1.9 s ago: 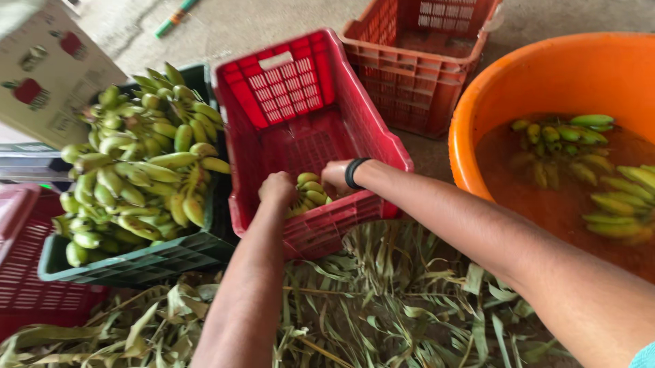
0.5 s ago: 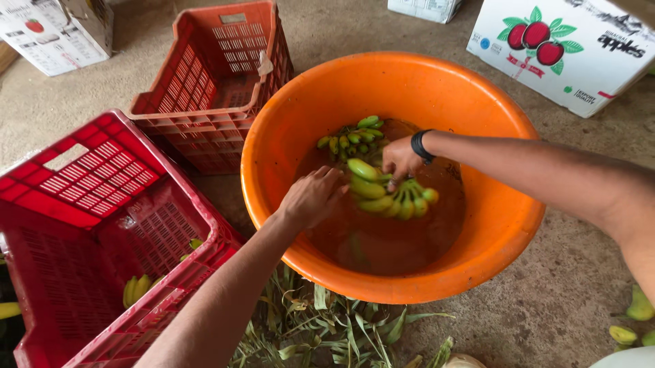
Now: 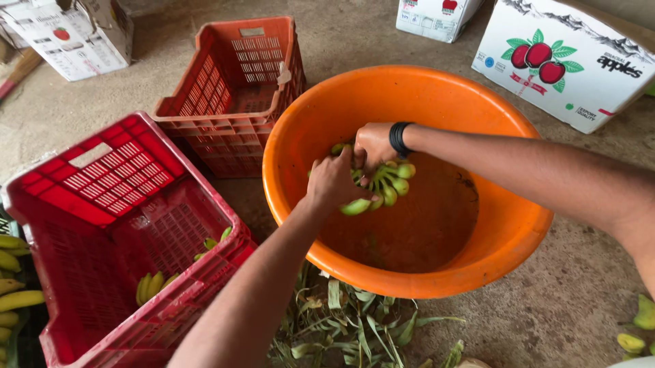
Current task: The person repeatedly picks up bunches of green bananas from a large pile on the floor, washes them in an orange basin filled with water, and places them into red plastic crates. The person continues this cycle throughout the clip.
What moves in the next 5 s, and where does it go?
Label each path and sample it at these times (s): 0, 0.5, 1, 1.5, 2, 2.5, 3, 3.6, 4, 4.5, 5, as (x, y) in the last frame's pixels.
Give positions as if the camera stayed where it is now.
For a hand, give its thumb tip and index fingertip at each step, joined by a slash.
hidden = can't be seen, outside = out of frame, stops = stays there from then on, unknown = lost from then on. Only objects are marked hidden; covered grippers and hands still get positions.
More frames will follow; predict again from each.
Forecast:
large green banana bunch: (375, 184) (348, 190) (344, 194) (354, 214) (354, 221) (351, 194) (361, 229) (360, 223) (360, 206) (287, 150) (206, 169)
bright green banana bunch: (341, 150) (341, 150) (347, 152) (379, 146) (417, 175) (444, 210) (419, 221) (419, 236) (404, 231) (355, 140) (262, 129)
left hand: (376, 203)/(351, 162) (351, 201)/(341, 183) (344, 211)/(340, 190) (350, 222)/(353, 218) (367, 204)/(365, 196) (355, 204)/(345, 191) (353, 236)/(346, 231) (362, 232)/(353, 222) (368, 203)/(352, 194) (271, 130)/(265, 133) (173, 155)/(165, 165)
right hand: (368, 184)/(365, 173) (355, 179)/(350, 179) (365, 162)/(341, 139) (377, 137)/(368, 129) (389, 149)/(400, 135) (421, 199)/(421, 185) (402, 214)/(411, 210) (404, 217)/(389, 209) (396, 229)/(397, 215) (352, 137)/(355, 125) (243, 127)/(253, 117)

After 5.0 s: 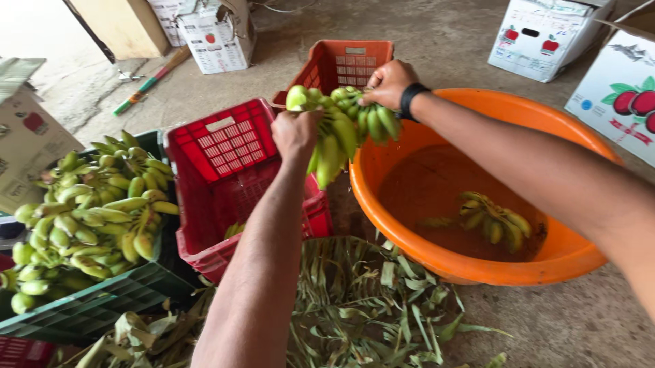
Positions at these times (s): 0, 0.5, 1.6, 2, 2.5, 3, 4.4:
large green banana bunch: (325, 133) (223, 188) (242, 225) stops
bright green banana bunch: (368, 114) (261, 173) (281, 207) stops
stubby green banana bunch: (493, 220) (493, 220) (493, 220) (466, 231) (463, 178) (452, 206) (405, 114)
left hand: (317, 110)/(306, 119) (221, 168)/(212, 173) (363, 151)/(364, 145) (428, 190)/(427, 181) (409, 189)/(412, 185) (404, 192)/(404, 187) (406, 129)/(375, 94)
right hand: (364, 104)/(373, 97) (256, 166)/(262, 159) (483, 178)/(498, 170) (464, 228)/(468, 228) (461, 184)/(457, 158) (451, 197)/(444, 187) (413, 123)/(404, 99)

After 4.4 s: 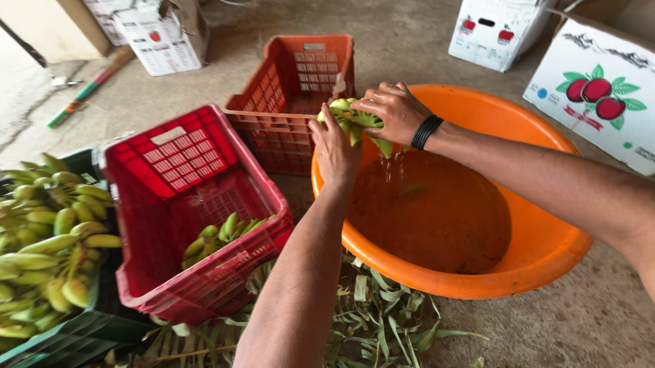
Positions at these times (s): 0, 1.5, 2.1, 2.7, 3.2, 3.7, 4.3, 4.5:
stubby green banana bunch: (357, 123) (229, 192) (224, 186) stops
single green banana: (411, 190) (411, 190) hidden hidden (380, 147) (232, 161) (197, 222) (197, 222)
left hand: (359, 139)/(321, 105) (226, 192)/(229, 174) (291, 187)/(289, 180) (327, 180)/(322, 174) (388, 167)/(379, 135) (239, 174)/(213, 152) (244, 234)/(239, 225) (253, 211)/(254, 213)
right hand: (367, 133)/(354, 107) (428, 187)/(423, 177) (385, 241)/(379, 231) (354, 222)/(350, 214) (382, 137)/(383, 139) (341, 212)/(339, 195) (233, 124)/(231, 128) (198, 108)/(197, 110)

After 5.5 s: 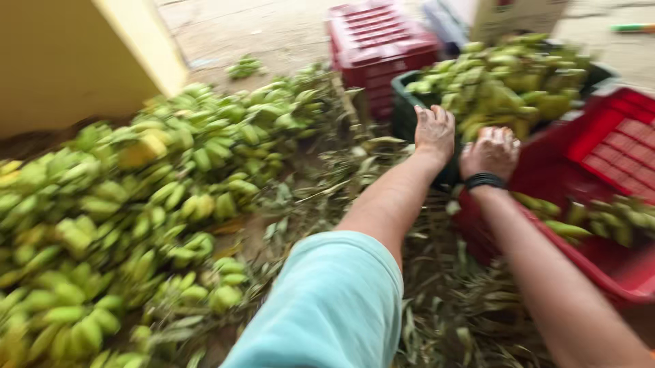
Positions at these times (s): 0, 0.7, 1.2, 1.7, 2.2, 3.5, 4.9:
pale green banana bunch: hidden hidden (245, 294) (249, 253) (230, 179) (312, 141) outside
short green banana bunch: hidden (237, 198) (237, 198) (237, 198) (214, 200) (303, 169) outside
left hand: (445, 131)/(442, 108) (246, 164)/(244, 154) (250, 277)/(245, 266) (242, 251)/(232, 245) (201, 208)/(199, 204) (295, 154)/(299, 151) outside
right hand: (467, 141)/(480, 133) (372, 193)/(375, 182) (322, 241)/(318, 235) (286, 250)/(283, 241) (226, 180)/(233, 168) (311, 156)/(326, 139) outside

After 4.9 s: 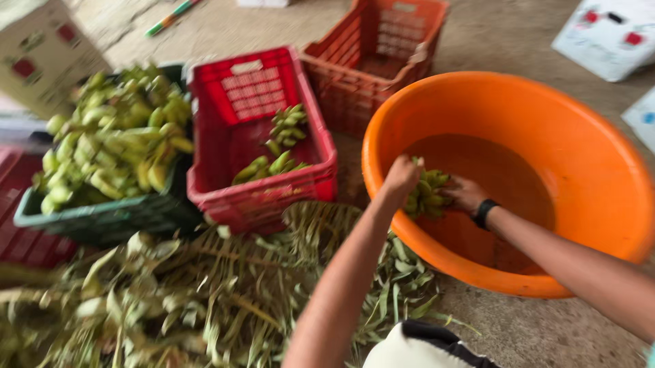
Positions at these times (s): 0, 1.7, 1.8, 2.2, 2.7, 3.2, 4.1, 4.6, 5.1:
plump light green banana bunch: outside outside outside outside (26, 303) (158, 278) (79, 238) (209, 166) (437, 127)
pointed green banana bunch: outside outside outside outside outside outside outside (150, 184) (388, 104)
left hand: (422, 160)/(418, 170) outside outside outside outside outside outside (150, 185)/(152, 190) (402, 129)/(390, 128)

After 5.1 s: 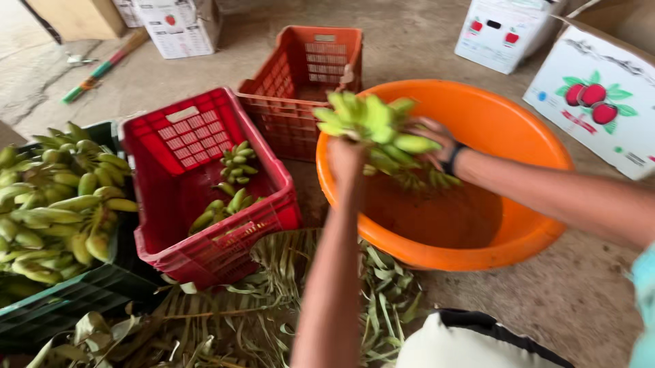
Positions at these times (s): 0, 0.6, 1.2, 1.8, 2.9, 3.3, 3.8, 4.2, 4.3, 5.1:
plump light green banana bunch: (401, 138) (366, 205) stops
pointed green banana bunch: (353, 123) (386, 211) stops
left hand: (370, 144)/(358, 145) (340, 145)/(331, 125) outside outside outside outside outside outside outside outside
right hand: (414, 130)/(408, 127) (410, 179)/(396, 170) outside outside outside outside outside outside outside outside

